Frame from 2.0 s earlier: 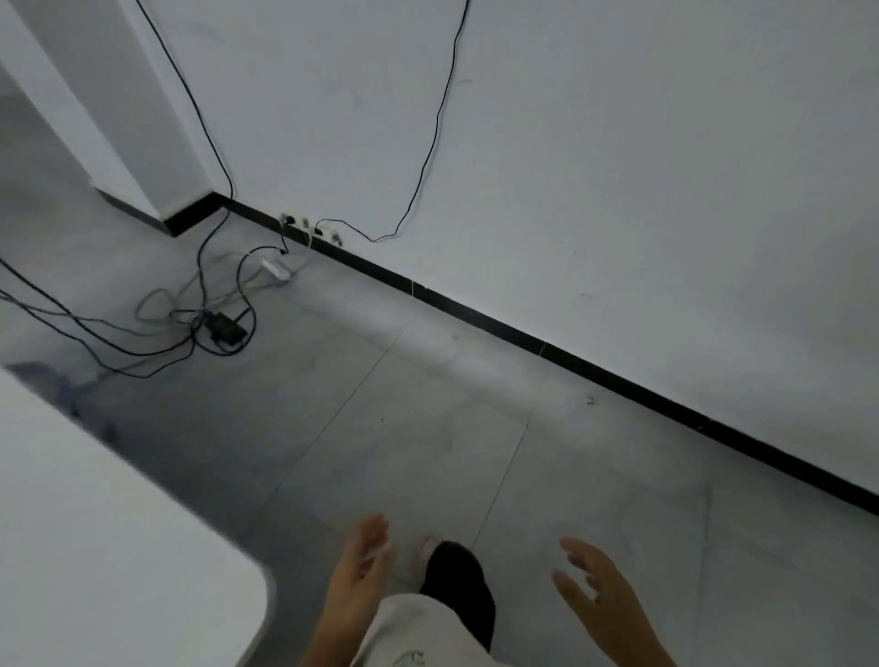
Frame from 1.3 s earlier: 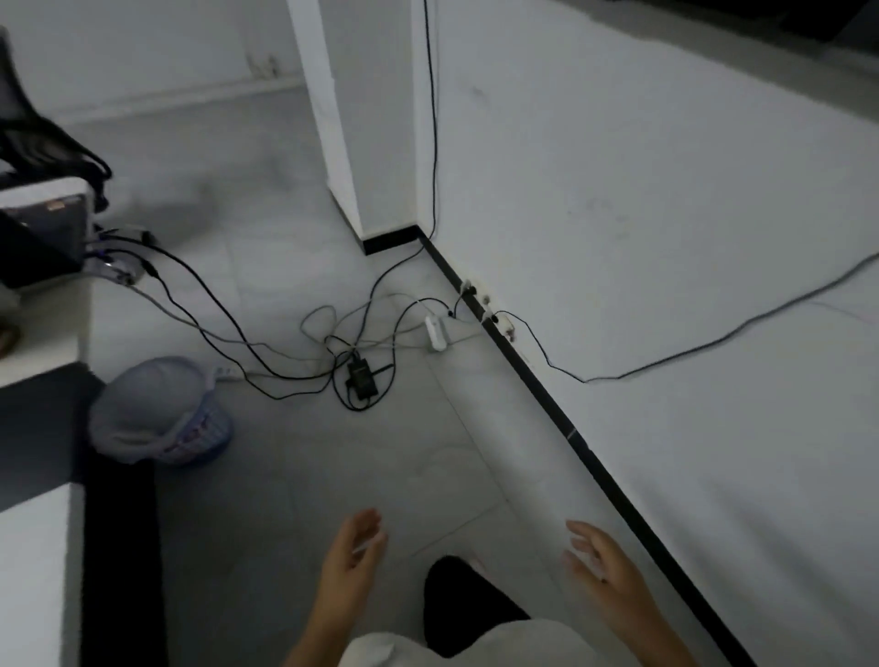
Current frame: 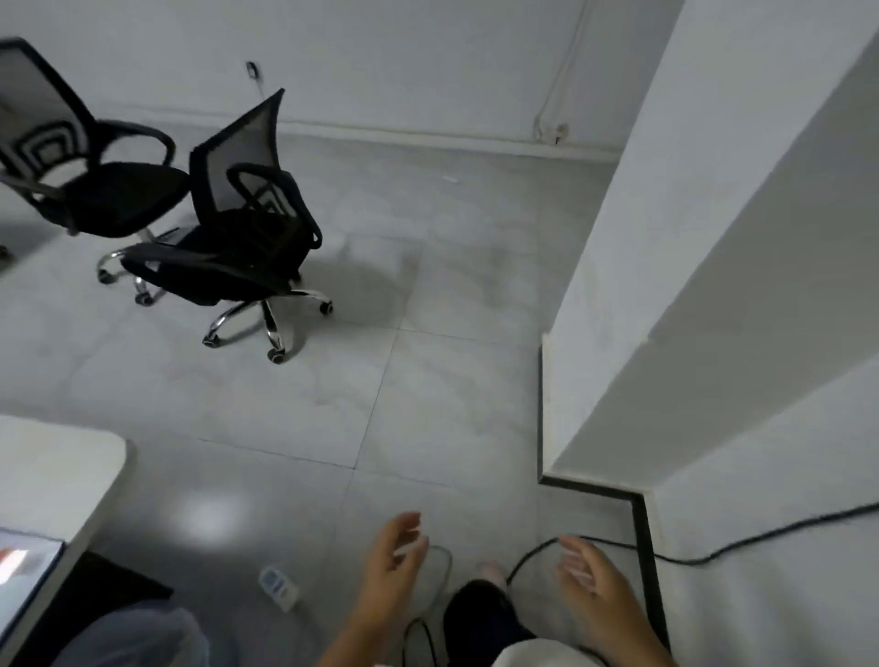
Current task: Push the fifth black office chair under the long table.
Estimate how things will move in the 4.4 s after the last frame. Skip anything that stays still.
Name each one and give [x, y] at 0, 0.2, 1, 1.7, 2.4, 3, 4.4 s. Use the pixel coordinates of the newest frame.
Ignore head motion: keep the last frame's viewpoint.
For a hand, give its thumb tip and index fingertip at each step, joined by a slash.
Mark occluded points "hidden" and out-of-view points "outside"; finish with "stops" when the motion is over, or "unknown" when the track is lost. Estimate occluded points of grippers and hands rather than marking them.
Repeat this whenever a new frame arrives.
black mesh office chair: [236, 241] [236, 241] [236, 241] [241, 206] [238, 208] [231, 213] [57, 307]
left hand: [423, 544]/[425, 523] [408, 413]/[410, 394] [320, 189]/[319, 174] [219, 117]/[213, 118] [248, 94]/[259, 129] [244, 89]/[262, 120] [23, 151]/[61, 185]
right hand: [553, 576]/[552, 546] [518, 371]/[515, 353] [391, 190]/[386, 181] [282, 118]/[270, 102] [243, 82]/[252, 100] [240, 110]/[227, 99] [20, 176]/outside

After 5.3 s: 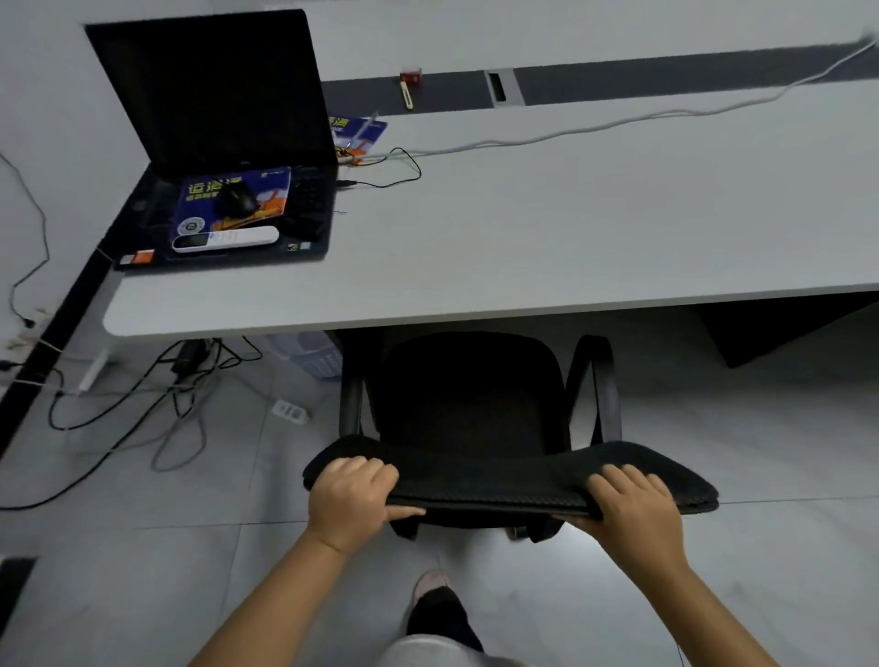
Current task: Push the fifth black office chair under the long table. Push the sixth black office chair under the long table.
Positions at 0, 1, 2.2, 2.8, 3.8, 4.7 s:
black mesh office chair: [478, 443] [472, 363] [469, 346] hidden hidden hidden
left hand: [434, 485]/[381, 495] [426, 336]/[387, 345] [431, 350]/[426, 347] outside unknown
right hand: [568, 528]/[596, 506] [536, 359]/[553, 333] [518, 387]/[548, 360] outside unknown

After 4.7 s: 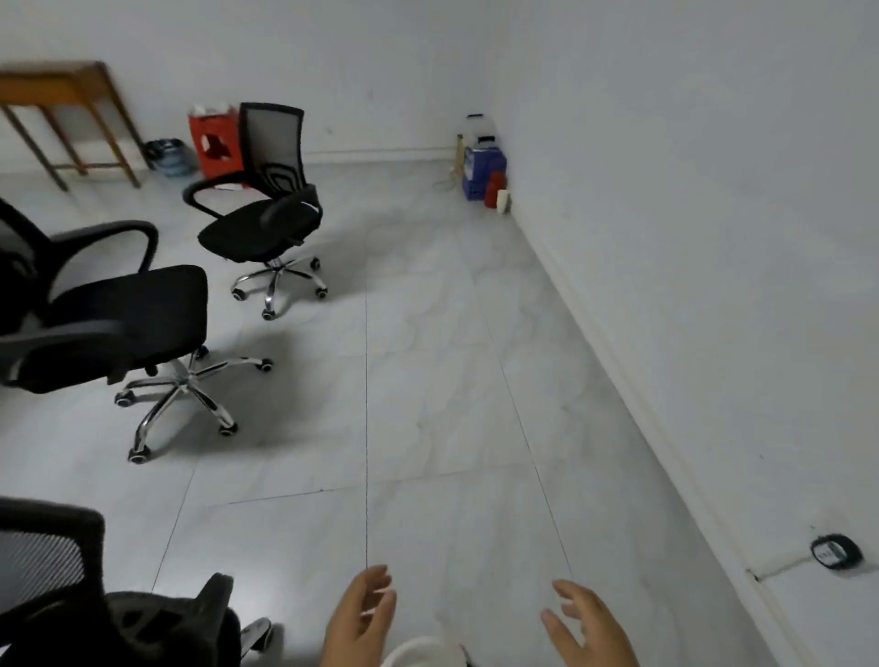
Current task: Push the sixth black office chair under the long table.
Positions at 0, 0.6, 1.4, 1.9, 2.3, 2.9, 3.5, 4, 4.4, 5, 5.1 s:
black mesh office chair: [103, 605] [103, 605] outside outside outside outside outside outside outside outside outside
left hand: [391, 599]/[395, 577] [299, 450]/[289, 440] outside [21, 495]/[9, 521] [63, 512]/[49, 550] outside outside outside outside outside outside
right hand: [540, 616]/[545, 581] [375, 392]/[368, 381] outside outside [12, 479]/outside outside outside outside outside outside outside

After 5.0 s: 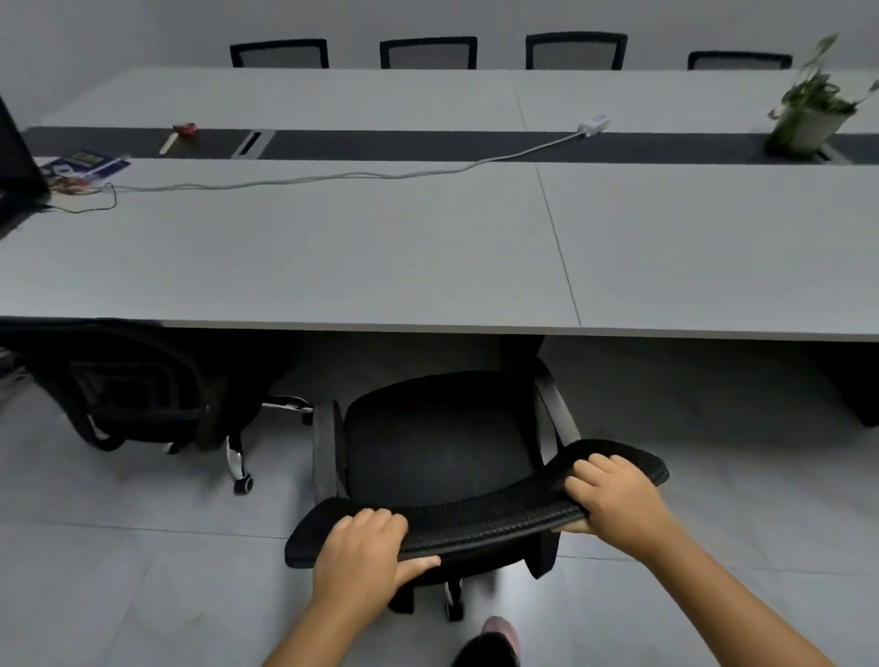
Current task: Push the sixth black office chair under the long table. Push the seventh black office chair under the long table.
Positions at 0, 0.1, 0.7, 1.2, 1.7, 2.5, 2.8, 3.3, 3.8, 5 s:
black mesh office chair: [446, 488] [448, 461] [425, 378] [413, 370] [491, 463] stops
left hand: [438, 600]/[393, 570] [431, 553]/[388, 524] [385, 369]/[352, 352] [387, 345]/[377, 334] [516, 530]/[543, 533] outside [718, 549]/[741, 550] [849, 450]/[872, 446] outside outside
right hand: [540, 504]/[579, 499] [522, 478]/[565, 470] [457, 326]/[495, 345] [452, 319]/[489, 341] [571, 642]/[601, 638] outside outside outside outside outside

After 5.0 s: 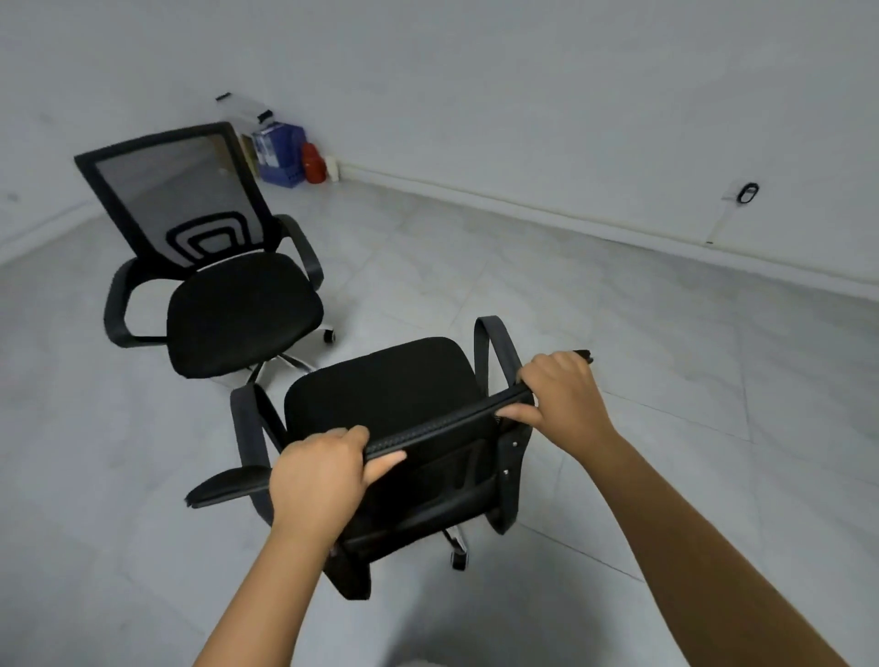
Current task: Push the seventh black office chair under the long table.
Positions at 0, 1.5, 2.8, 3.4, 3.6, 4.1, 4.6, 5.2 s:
black mesh office chair: [396, 447] [465, 297] [486, 266] [469, 358] [449, 413] [332, 635] outside outside
left hand: [406, 463]/[346, 482] [543, 171]/[538, 219] [525, 153]/[548, 190] [518, 251]/[548, 297] [503, 337]/[547, 358] [370, 585]/[441, 627] outside unknown
right hand: [490, 404]/[528, 391] [527, 164]/[524, 168] [478, 152]/[447, 169] [454, 243]/[419, 251] [432, 292]/[394, 300] [246, 535]/[211, 522] outside unknown

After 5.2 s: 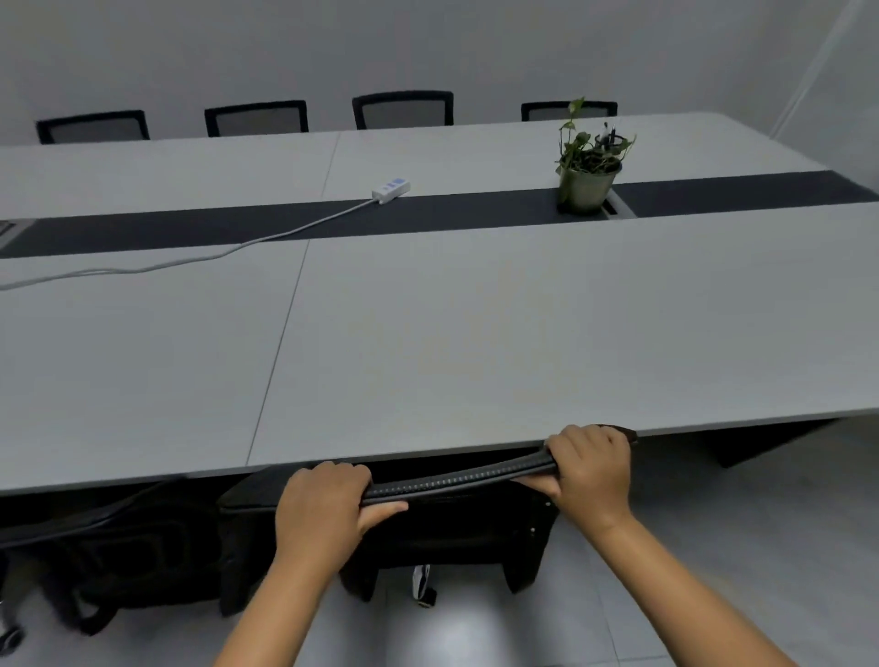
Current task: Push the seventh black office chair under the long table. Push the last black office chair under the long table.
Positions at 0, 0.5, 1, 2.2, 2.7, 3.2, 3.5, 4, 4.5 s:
black mesh office chair: [442, 516] [437, 506] [454, 488] stops
left hand: [415, 480]/[357, 512] [456, 482]/[420, 496] outside unknown
right hand: [514, 455]/[560, 458] [517, 478]/[564, 467] outside unknown

